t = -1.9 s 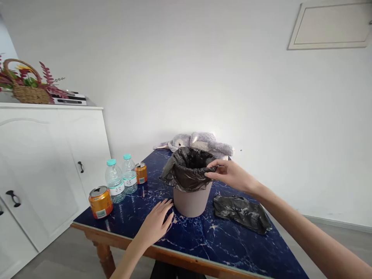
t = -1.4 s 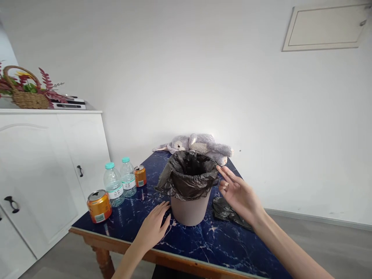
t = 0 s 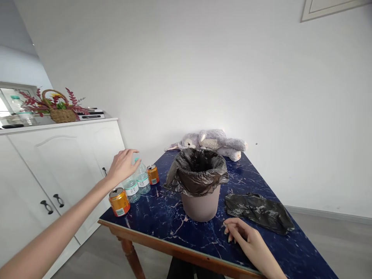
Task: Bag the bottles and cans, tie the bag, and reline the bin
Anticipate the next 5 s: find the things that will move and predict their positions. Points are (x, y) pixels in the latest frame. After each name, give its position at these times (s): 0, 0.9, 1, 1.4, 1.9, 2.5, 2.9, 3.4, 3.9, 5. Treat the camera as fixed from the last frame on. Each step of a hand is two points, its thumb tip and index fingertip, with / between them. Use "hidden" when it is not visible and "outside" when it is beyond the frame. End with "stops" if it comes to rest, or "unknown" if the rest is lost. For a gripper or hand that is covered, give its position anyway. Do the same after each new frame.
clear bottle with teal cap: (142, 177) (169, 134) (186, 132) (194, 161) hidden hidden hidden hidden hidden hidden
clear bottle with teal cap: (131, 188) (131, 188) (131, 188) (131, 188) (131, 188) (132, 176) (171, 136) (212, 167) hidden hidden
orange drink can: (153, 175) (153, 175) (153, 175) (153, 175) (153, 175) (153, 175) (153, 175) (153, 175) (157, 175) (191, 169)
left hand: (140, 159)/(138, 154) (161, 129)/(168, 114) (173, 125)/(180, 107) (194, 159)/(200, 158) (158, 149)/(158, 147) (132, 161)/(134, 157) (160, 122)/(162, 111) (171, 144)/(173, 143) (160, 172)/(157, 165) (130, 194)/(123, 188)

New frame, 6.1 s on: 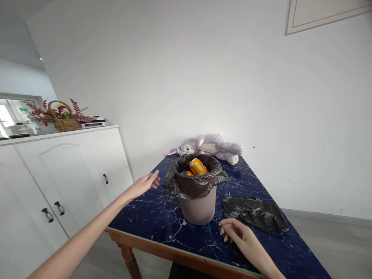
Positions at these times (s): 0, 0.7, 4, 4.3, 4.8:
black plastic trash bag: (195, 181) (192, 168) (208, 181) (199, 189) (198, 211)
left hand: (160, 172)/(161, 183) (173, 145)/(170, 145) (182, 166)/(179, 166) (173, 167)/(172, 165) (154, 206)/(154, 200)
right hand: (224, 224)/(219, 226) (218, 146)/(223, 143) (231, 117)/(235, 113) (236, 127)/(240, 124) (261, 176)/(261, 177)

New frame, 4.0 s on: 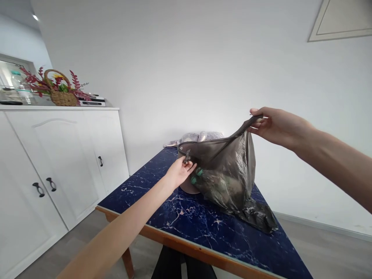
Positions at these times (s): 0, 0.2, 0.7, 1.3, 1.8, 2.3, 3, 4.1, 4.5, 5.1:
black plastic trash bag: (224, 174) (215, 180) (211, 202) (217, 217) (211, 186) (209, 195) (216, 208) (217, 206) (227, 228) (214, 233)
left hand: (188, 157)/(186, 158) (180, 158)/(180, 155) (159, 192)/(158, 187) (155, 182)/(157, 175) (158, 162)/(157, 157) (159, 175)/(161, 169) (153, 189)/(152, 184) (175, 174)/(172, 168) (246, 182)/(227, 152) (225, 183)/(226, 187)
right hand: (250, 115)/(257, 112) (253, 126)/(259, 124) (274, 176)/(272, 177) (268, 188)/(268, 179) (268, 150)/(278, 144) (262, 156)/(270, 152) (280, 166)/(283, 166) (268, 148)/(273, 149) (222, 131)/(224, 130) (228, 167)/(222, 138)

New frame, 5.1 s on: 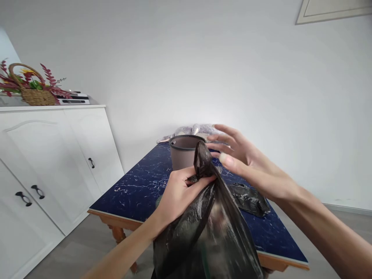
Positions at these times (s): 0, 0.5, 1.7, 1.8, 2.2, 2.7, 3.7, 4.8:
black plastic trash bag: (206, 229) (204, 220) (192, 227) (193, 226) (194, 224) (193, 222) (186, 221) (195, 215)
left hand: (215, 175)/(217, 180) (184, 168)/(182, 167) (178, 181)/(181, 172) (178, 182)/(181, 173) (180, 192)/(179, 191) (176, 182)/(176, 176) (173, 183)/(179, 187) (183, 173)/(179, 169)
right hand: (216, 158)/(210, 128) (234, 143)/(226, 156) (201, 200)/(196, 195) (202, 198)/(195, 192) (204, 196)/(189, 188) (195, 198)/(182, 178) (176, 192)/(166, 193) (182, 177)/(180, 179)

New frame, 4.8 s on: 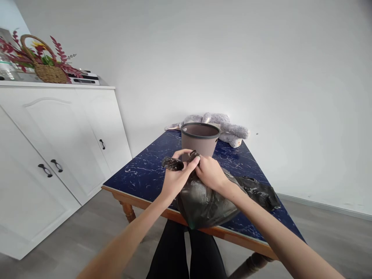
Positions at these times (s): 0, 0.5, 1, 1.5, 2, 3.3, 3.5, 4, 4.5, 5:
black plastic trash bag: (206, 200) (208, 193) (213, 198) (209, 196) (210, 195) (212, 199) (213, 201) (209, 202) (199, 198) (201, 208)
left hand: (197, 159)/(192, 154) (193, 154)/(197, 159) (203, 158)/(202, 166) (208, 165)/(215, 159) (205, 175)/(204, 156) (196, 164)/(194, 169) (201, 170)/(200, 176) (206, 158)/(203, 165) (187, 163)/(183, 169) (185, 166)/(186, 171)
right hand: (194, 163)/(191, 165) (220, 146)/(216, 158) (203, 167)/(204, 160) (191, 163)/(190, 167) (209, 149)/(202, 162) (207, 164)/(204, 165) (215, 160)/(207, 162) (206, 164)/(201, 169) (218, 200)/(209, 200) (197, 197)/(195, 185)

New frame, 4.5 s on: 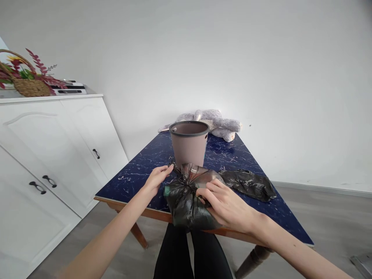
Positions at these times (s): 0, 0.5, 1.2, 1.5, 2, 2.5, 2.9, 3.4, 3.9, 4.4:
small mauve waste bin: (189, 144) (189, 144) (189, 144) (189, 144) (189, 144) (189, 144) (189, 144) (188, 150) (188, 155) (188, 155)
black plastic trash bag: (192, 199) (196, 209) (221, 204) (261, 155) (234, 152) stops
left hand: (177, 165)/(175, 171) (175, 168)/(178, 173) (163, 172)/(165, 178) (163, 174)/(166, 179) (167, 176)/(168, 182) (166, 177)/(167, 183) (173, 149)/(171, 141) (187, 141)/(185, 140) (188, 160)/(190, 148) (189, 207)/(191, 209)
right hand: (209, 200)/(200, 201) (189, 199)/(186, 187) (220, 170)/(220, 172) (255, 121)/(254, 126) (233, 141)/(234, 141) (232, 167)/(229, 166) (233, 194)/(231, 194) (236, 194)/(232, 195) (230, 186)/(229, 183) (242, 180)/(242, 184)

